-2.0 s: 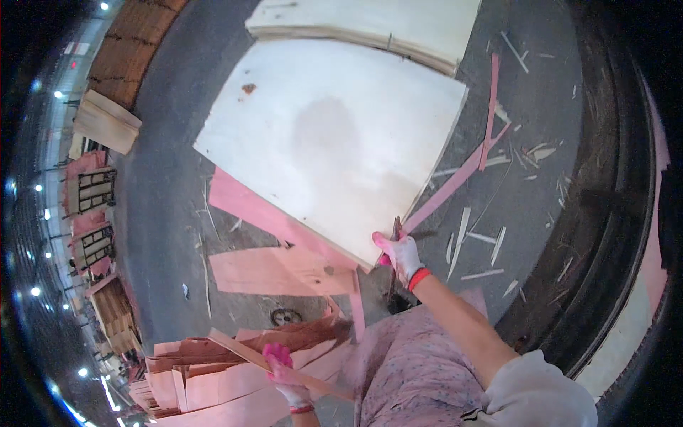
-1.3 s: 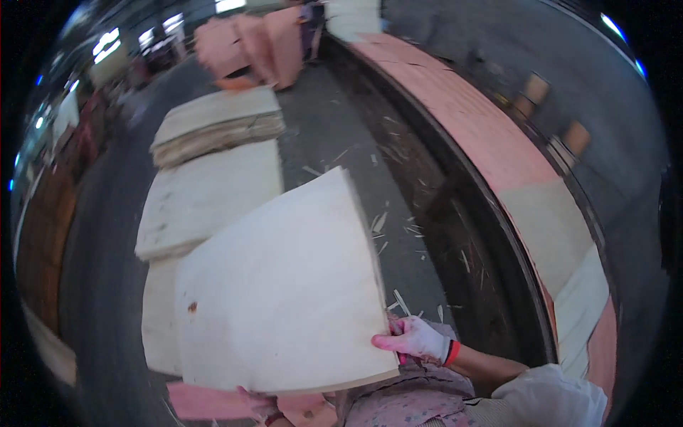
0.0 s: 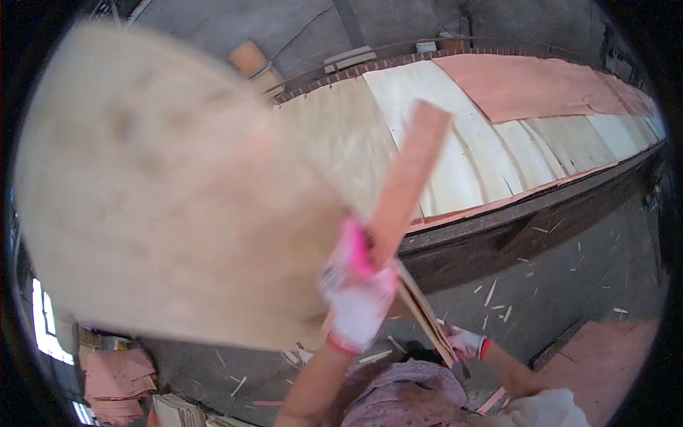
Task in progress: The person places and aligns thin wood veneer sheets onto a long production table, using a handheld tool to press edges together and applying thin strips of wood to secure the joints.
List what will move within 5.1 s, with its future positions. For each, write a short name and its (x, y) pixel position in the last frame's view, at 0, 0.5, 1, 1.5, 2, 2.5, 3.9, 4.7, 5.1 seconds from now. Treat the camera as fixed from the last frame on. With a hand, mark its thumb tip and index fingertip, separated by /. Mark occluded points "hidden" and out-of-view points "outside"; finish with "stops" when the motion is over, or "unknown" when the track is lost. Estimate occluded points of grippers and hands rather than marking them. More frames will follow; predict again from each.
narrow pink wood strip: (382, 235) (303, 261) (267, 296) (249, 286) (181, 282) (163, 263) hidden (169, 261) (185, 241)
dark metal hand knife: (455, 348) (456, 340) (371, 340) (308, 336) (303, 366) (243, 291) hidden (293, 338) (185, 285)
cream veneer sheet with split end: (181, 203) (355, 214) (350, 225) (326, 233) (275, 258) (221, 223) (234, 214) (217, 189) (217, 189)
cream veneer sheet with dark streaks: hidden hidden hidden hidden (188, 212) (188, 212) (188, 212) (190, 218) (181, 227)
left hand: (373, 250)/(366, 241) (313, 267)/(309, 253) (276, 290)/(277, 286) (265, 277)/(265, 278) (179, 269)/(190, 269) (165, 260)/(164, 260) (165, 251)/(164, 250) (179, 254)/(181, 251) (186, 233)/(197, 235)
right hand: (443, 345)/(435, 344) (470, 321)/(463, 318) (366, 324)/(372, 323) (322, 327)/(332, 315) (315, 353)/(313, 343) (241, 275)/(244, 274) (249, 264)/(249, 268) (303, 334)/(305, 333) (190, 274)/(190, 276)

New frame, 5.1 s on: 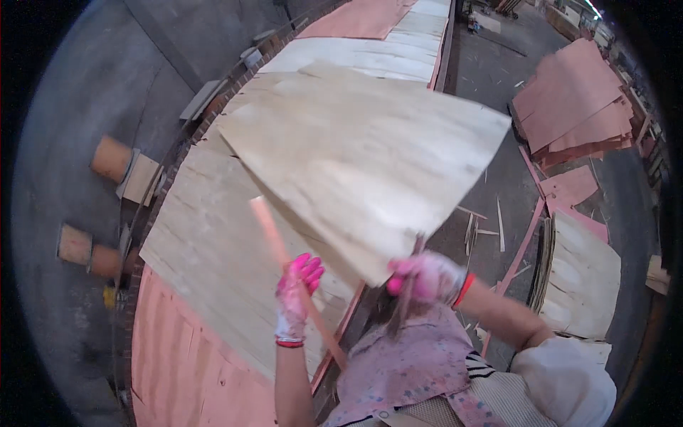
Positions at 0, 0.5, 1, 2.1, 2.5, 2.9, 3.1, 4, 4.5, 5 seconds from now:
narrow pink wood strip: (299, 286) (300, 336) (316, 357) outside outside outside outside hidden hidden (275, 405)
dark metal hand knife: (407, 286) (357, 373) (387, 392) (304, 410) outside (300, 419) (299, 413) (349, 372) (355, 352) outside
white veneer sheet with brown knot: hidden hidden hidden (318, 261) (318, 261) (318, 261) (318, 261) (318, 261) (329, 267) (326, 340)
cream veneer sheet with dark streaks: (363, 160) (351, 214) (363, 230) (228, 369) (233, 365) (230, 360) (231, 357) (240, 351) (232, 318) (232, 318)
left hand: (295, 266)/(305, 258) (286, 320)/(298, 315) (322, 352)/(322, 343) outside outside outside outside outside (227, 425)/(230, 419) (287, 401)/(288, 397)
right hand: (398, 260)/(394, 267) (346, 351)/(340, 357) (388, 374)/(374, 375) (296, 394)/(289, 393) (289, 417)/(290, 418) (288, 411)/(292, 410) (290, 403)/(292, 404) (347, 364)/(348, 370) (349, 338)/(341, 340) (315, 417)/(303, 418)

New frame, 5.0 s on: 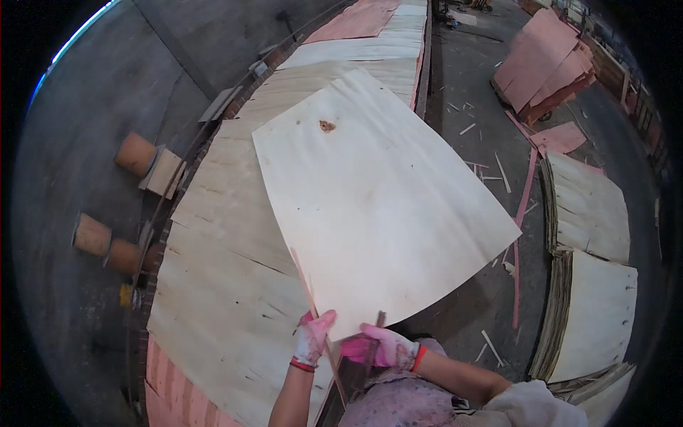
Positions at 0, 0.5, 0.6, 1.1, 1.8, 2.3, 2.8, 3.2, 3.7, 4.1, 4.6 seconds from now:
narrow pink wood strip: (318, 326) (304, 329) (288, 366) outside outside outside outside outside outside hidden hidden
dark metal hand knife: (371, 350) (501, 296) (498, 304) (405, 350) (376, 393) outside outside outside outside outside outside
white veneer sheet with brown knot: (374, 203) (354, 220) (330, 245) (263, 390) (249, 419) outside outside (228, 425) (236, 423) (240, 412) (227, 417)
left hand: (332, 313)/(333, 314) (323, 329)/(323, 337) (305, 364)/(310, 369) outside outside outside outside outside outside outside outside
right hand: (367, 324)/(352, 334) (497, 252)/(484, 249) (487, 254)/(473, 253) (396, 328)/(384, 326) (361, 376)/(351, 376) (303, 424)/(296, 423) outside outside outside (312, 423)/(309, 425) outside

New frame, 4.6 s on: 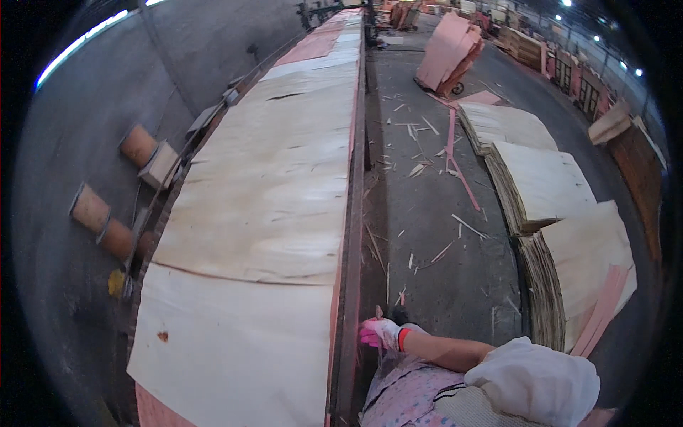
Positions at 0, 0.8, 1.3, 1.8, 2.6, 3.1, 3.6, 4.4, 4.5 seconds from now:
narrow pink wood strip: hidden (402, 231) (404, 153) (438, 105) (418, 67) (421, 67) (410, 61) (398, 55) (398, 51)
dark metal hand knife: (378, 326) (446, 222) (440, 154) (475, 124) (439, 64) (445, 66) (432, 50) (457, 45) (466, 43)
left hand: outside (391, 229)/(385, 230) (398, 143)/(400, 147) (395, 82)/(403, 83) (407, 76)/(409, 74) (418, 67)/(419, 67) (383, 90)/(381, 93) (400, 57)/(400, 58) (401, 53)/(400, 54)
right hand: (364, 323)/(360, 326) (438, 213)/(432, 216) (433, 146)/(430, 149) (477, 116)/(476, 118) (436, 59)/(433, 63) (444, 62)/(443, 65) (431, 47)/(430, 49) (457, 41)/(462, 44) (464, 39)/(471, 42)

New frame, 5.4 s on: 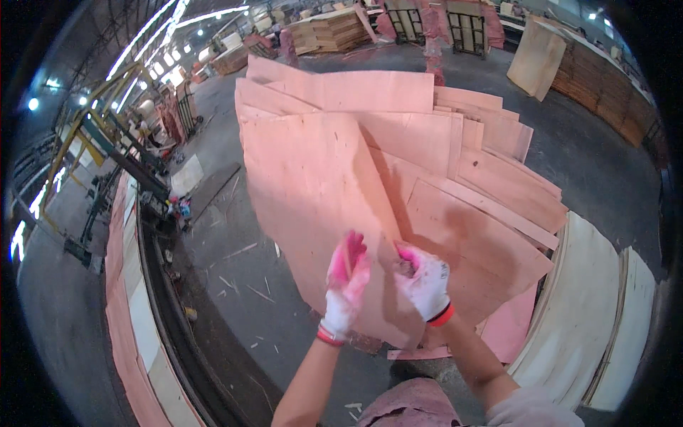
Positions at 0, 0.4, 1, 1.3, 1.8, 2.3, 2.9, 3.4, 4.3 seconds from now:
narrow pink wood strip: (347, 262) (270, 249) (223, 349) (219, 402) (185, 410) hidden hidden hidden hidden
dark metal hand knife: (403, 267) (351, 309) (394, 368) (391, 369) (390, 371) (310, 416) outside outside outside
large pink veneer sheet: (326, 213) (321, 217) (293, 274) (270, 310) (265, 306) (155, 369) hidden hidden hidden
left hand: (356, 260)/(355, 238) (318, 283)/(317, 270) (238, 373)/(251, 344) (234, 410)/(249, 387) outside/(213, 401) unknown
right hand: (397, 267)/(400, 249) (351, 312)/(346, 295) (399, 348)/(390, 353) (395, 355)/(383, 361) (384, 354)/(375, 361) (299, 394)/(291, 410) outside unknown

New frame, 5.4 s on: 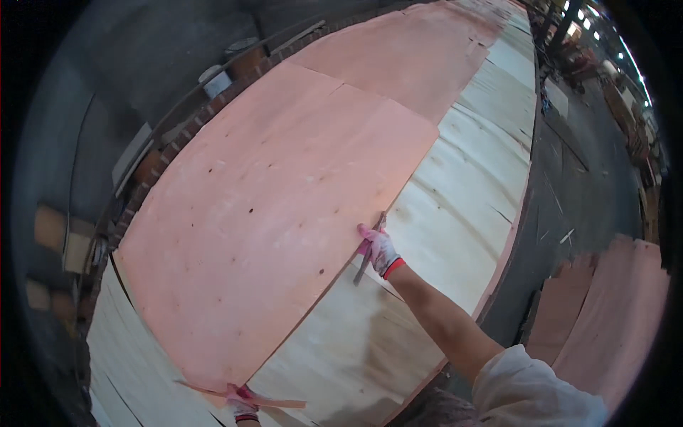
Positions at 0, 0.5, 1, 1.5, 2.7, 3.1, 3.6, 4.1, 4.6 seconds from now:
narrow pink wood strip: (241, 398) (234, 388) (234, 392) outside outside outside outside hidden outside
dark metal hand knife: (369, 250) (361, 238) (366, 417) outside hidden hidden hidden hidden hidden
large pink veneer sheet: (272, 219) (240, 231) (230, 257) hidden hidden hidden hidden hidden hidden
large pink veneer sheet: (608, 320) (608, 320) (608, 320) (608, 320) (581, 408) (582, 410) (586, 408) (580, 391) (554, 381)
left hand: (223, 383)/(231, 386) (231, 376)/(241, 380) (217, 373)/(240, 389) outside outside outside outside unknown
right hand: (360, 225)/(362, 224) (360, 207)/(362, 217) (359, 407)/(353, 398) outside unknown

